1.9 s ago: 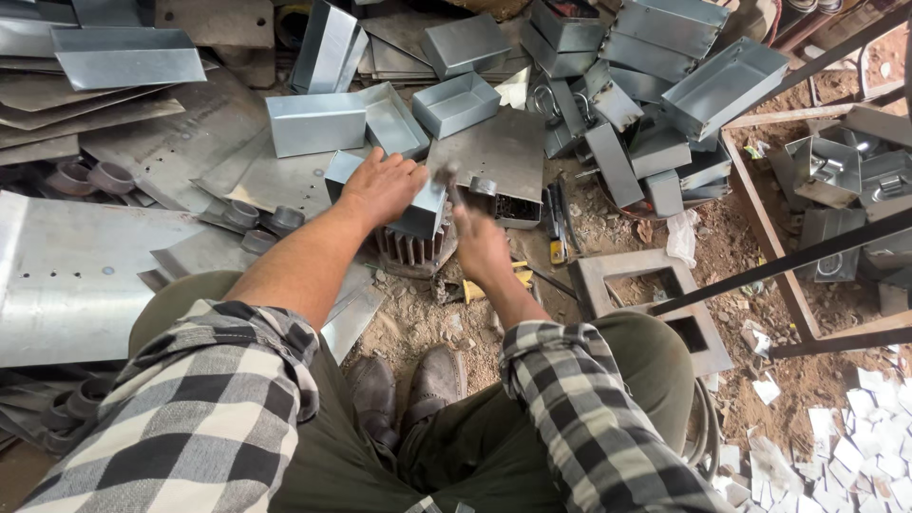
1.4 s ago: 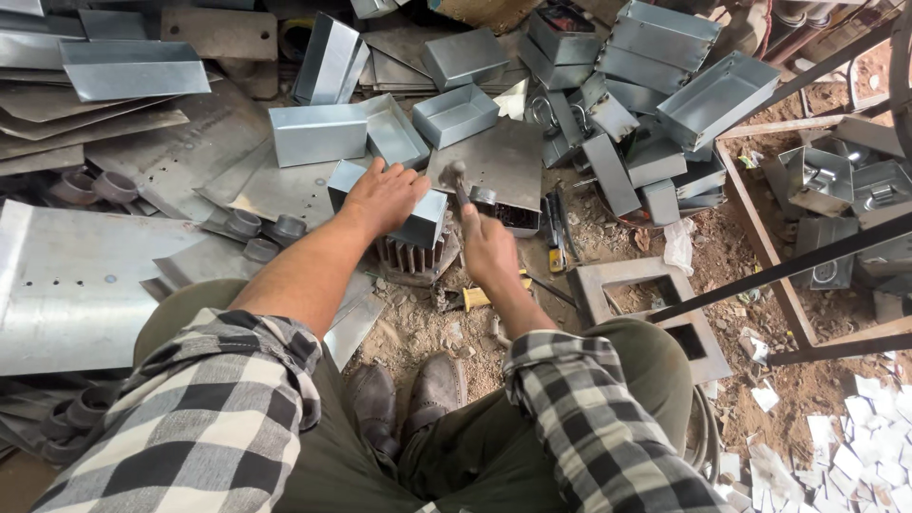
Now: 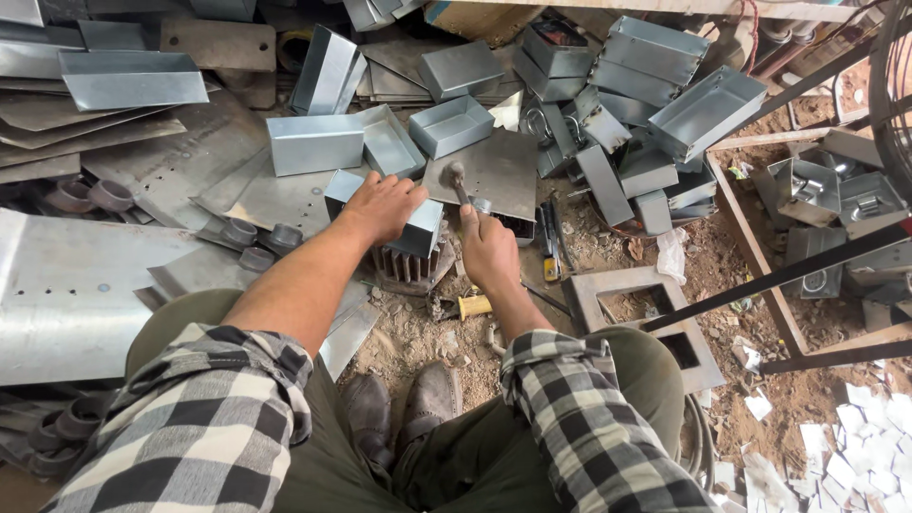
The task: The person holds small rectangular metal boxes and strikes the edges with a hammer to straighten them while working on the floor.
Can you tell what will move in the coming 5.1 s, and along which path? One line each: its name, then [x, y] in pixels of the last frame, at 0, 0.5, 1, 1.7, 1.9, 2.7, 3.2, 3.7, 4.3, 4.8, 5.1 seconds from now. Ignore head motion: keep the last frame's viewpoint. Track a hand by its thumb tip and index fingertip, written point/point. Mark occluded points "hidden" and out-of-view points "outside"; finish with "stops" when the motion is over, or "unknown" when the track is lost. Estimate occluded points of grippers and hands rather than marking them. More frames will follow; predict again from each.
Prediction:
rectangular sheet-metal box: [383, 212] [387, 209] [390, 212] [424, 208] [429, 207] [431, 207] [434, 205] [426, 207] [422, 218] [425, 213] [429, 209]
ball-peen hammer: [465, 205] [470, 212] [483, 208] [430, 169] [418, 180] [415, 186] [427, 213] [490, 184] [472, 207] [480, 204] [497, 192]
left hand: [394, 213]/[418, 200] [397, 205]/[423, 195] [401, 214]/[424, 204] [400, 223]/[383, 193] [403, 223]/[390, 198] [403, 224]/[391, 199] [401, 221]/[390, 197] [392, 218]/[390, 186] [427, 228]/[404, 174] [431, 198]/[419, 165] [434, 192]/[419, 164]
right hand: [466, 207]/[469, 230] [471, 209]/[471, 234] [485, 214]/[475, 249] [432, 186]/[434, 200] [417, 181]/[421, 198] [420, 189]/[433, 217] [433, 213]/[446, 242] [487, 196]/[484, 229] [473, 217]/[477, 240] [494, 196]/[490, 224] [496, 202]/[488, 242]

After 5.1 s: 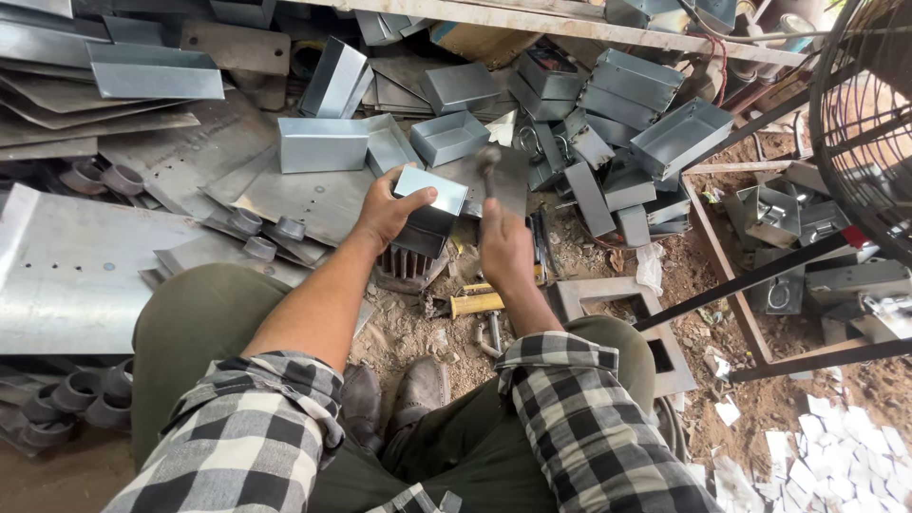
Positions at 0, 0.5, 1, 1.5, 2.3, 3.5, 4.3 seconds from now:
rectangular sheet-metal box: [426, 209] [422, 202] [427, 204] [431, 202] [443, 198] [382, 230] [383, 233]
ball-peen hammer: [490, 195] [483, 208] [478, 206] [494, 206] [488, 200] [452, 221] [449, 202]
left hand: [432, 193]/[417, 167] [426, 182]/[416, 161] [427, 187]/[417, 163] [431, 183]/[414, 157] [446, 220]/[444, 206] [404, 214]/[396, 199] [408, 218]/[403, 208]
right hand: [489, 204]/[481, 242] [488, 211]/[484, 249] [477, 217]/[473, 249] [449, 224]/[482, 204] [442, 202]/[477, 205] [459, 225]/[456, 252] [452, 211]/[448, 245]

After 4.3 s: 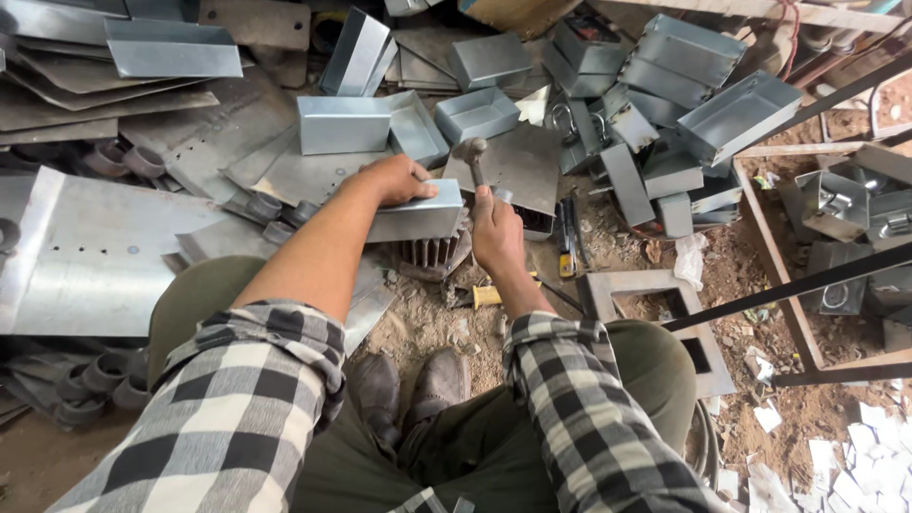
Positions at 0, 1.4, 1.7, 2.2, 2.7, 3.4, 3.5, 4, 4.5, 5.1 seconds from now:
rectangular sheet-metal box: [409, 211] [407, 185] [409, 184] [409, 179] [414, 179] [417, 204] [424, 215] [436, 193] [412, 194] [417, 196]
ball-peen hammer: [479, 181] [506, 181] [490, 179] [501, 169] [473, 204] [508, 200] [510, 207] [516, 207] [500, 220] [504, 205]
left hand: [435, 196]/[431, 185] [396, 164]/[397, 160] [398, 165]/[390, 163] [425, 174]/[420, 172] [430, 176]/[425, 187] [418, 182]/[449, 172] [428, 191]/[446, 192] [409, 172]/[399, 129] [417, 144]/[410, 126] [415, 136]/[422, 131]
right hand: [481, 191]/[475, 226] [501, 184]/[492, 210] [493, 187]/[486, 220] [499, 183]/[490, 211] [477, 203]/[478, 225] [472, 207]/[492, 217] [464, 213]/[490, 216] [488, 212]/[494, 217] [497, 219]/[490, 240] [501, 218]/[496, 238]

